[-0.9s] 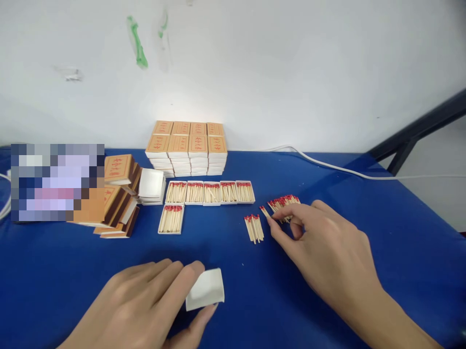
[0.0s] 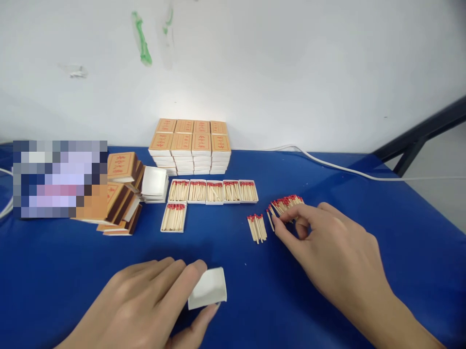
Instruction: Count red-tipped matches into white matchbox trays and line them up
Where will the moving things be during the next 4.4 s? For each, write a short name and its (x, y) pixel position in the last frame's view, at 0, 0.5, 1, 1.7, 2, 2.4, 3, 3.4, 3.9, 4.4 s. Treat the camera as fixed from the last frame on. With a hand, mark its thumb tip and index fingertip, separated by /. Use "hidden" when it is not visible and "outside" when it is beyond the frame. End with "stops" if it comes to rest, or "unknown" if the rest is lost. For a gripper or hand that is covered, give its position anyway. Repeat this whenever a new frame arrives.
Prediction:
right hand: (277, 215)/(284, 228) (272, 216)/(279, 228) (271, 223)/(278, 235) (280, 214)/(280, 218) (286, 211)/(286, 221) (282, 211)/(287, 224) (274, 212)/(283, 228) (277, 208)/(286, 227) (278, 209)/(286, 224) (273, 212)/(283, 224)

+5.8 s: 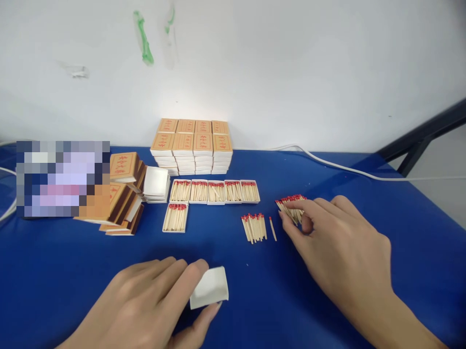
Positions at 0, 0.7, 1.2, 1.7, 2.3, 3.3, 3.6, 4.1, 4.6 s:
pinch of red-tipped matches: hidden (281, 208) (279, 210) (275, 223) (269, 225) stops
right hand: (292, 208)/(297, 223) (292, 207)/(297, 225) (290, 211)/(291, 221) (285, 224)/(292, 239) (275, 219)/(279, 228) (294, 212)/(300, 228) (294, 211)/(302, 232) (296, 210)/(302, 226) (299, 210)/(304, 228)

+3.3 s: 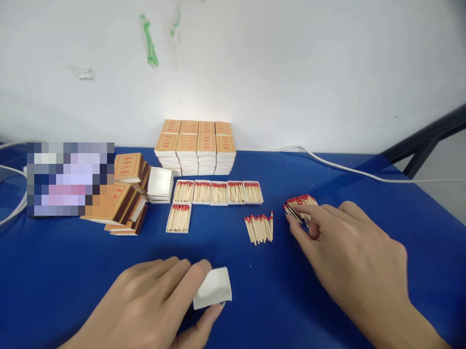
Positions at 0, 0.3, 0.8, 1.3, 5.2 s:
pinch of red-tipped matches: (290, 211) (288, 213) (287, 212) (289, 212) (278, 228)
right hand: (298, 213)/(304, 230) (299, 213)/(307, 233) (301, 211)/(307, 227) (303, 211)/(308, 229) (300, 225)/(312, 239)

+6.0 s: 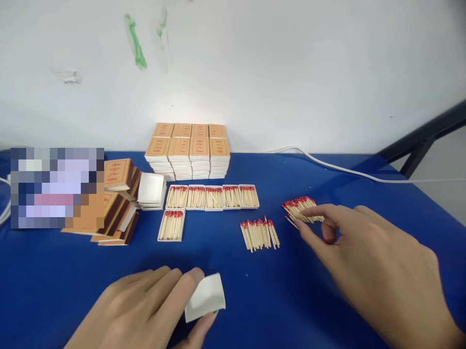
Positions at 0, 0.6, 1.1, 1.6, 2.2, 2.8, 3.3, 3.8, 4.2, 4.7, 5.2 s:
pinch of red-tipped matches: (292, 222) (292, 221) (288, 215) (284, 220) (270, 219) (273, 223) (274, 230) (278, 233) hidden hidden hidden
right hand: (307, 214)/(306, 223) (302, 216)/(305, 229) (302, 217)/(304, 233) (291, 219)/(301, 238) (270, 223)/(281, 239) (274, 230)/(287, 248) (278, 232)/(291, 254) (281, 222)/(291, 236) (294, 217)/(311, 234) (292, 224)/(303, 242) (295, 211)/(299, 218)

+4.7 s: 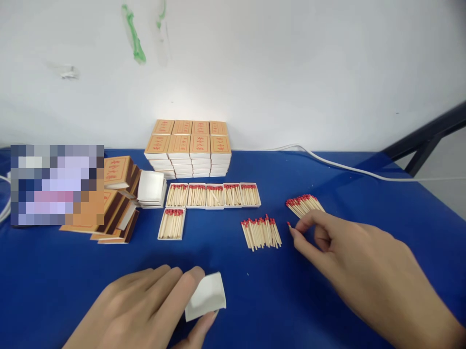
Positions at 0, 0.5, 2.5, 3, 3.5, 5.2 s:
pinch of red-tipped matches: hidden hidden (288, 219) (281, 226) (282, 231) (281, 231)
right hand: (294, 223)/(305, 240) (297, 210)/(301, 217) (302, 217)/(304, 231) (290, 223)/(292, 237) (283, 218)/(291, 239) (303, 207)/(302, 222)

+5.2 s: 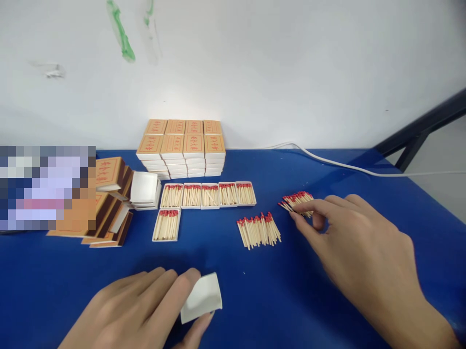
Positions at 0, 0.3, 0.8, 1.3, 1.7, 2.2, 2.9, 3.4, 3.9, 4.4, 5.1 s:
white matchbox tray: hidden (202, 297) (202, 298) (199, 298) (195, 304) (197, 303) (205, 301) (208, 298) (210, 298) (212, 301) (208, 297)
bunch of red-tipped matches: (258, 231) (258, 231) (258, 231) (253, 230) (248, 233) (252, 236) (249, 237) (251, 240) (242, 263) (211, 298) (204, 295)
pinch of red-tipped matches: (286, 207) (282, 213) (277, 227) hidden hidden hidden hidden hidden hidden hidden hidden
red-tipped match: hidden hidden hidden hidden hidden hidden hidden (249, 253) (221, 249) (221, 249) hidden
right hand: (298, 205)/(297, 219) (294, 212)/(293, 222) (284, 221)/(288, 232) (238, 226)/(274, 233) (240, 231)/(260, 237) (244, 240)/(261, 243) (247, 244)/(258, 247) (256, 242)/(257, 245) (242, 261)/(242, 271) (217, 294)/(217, 304) (212, 280)/(218, 292)

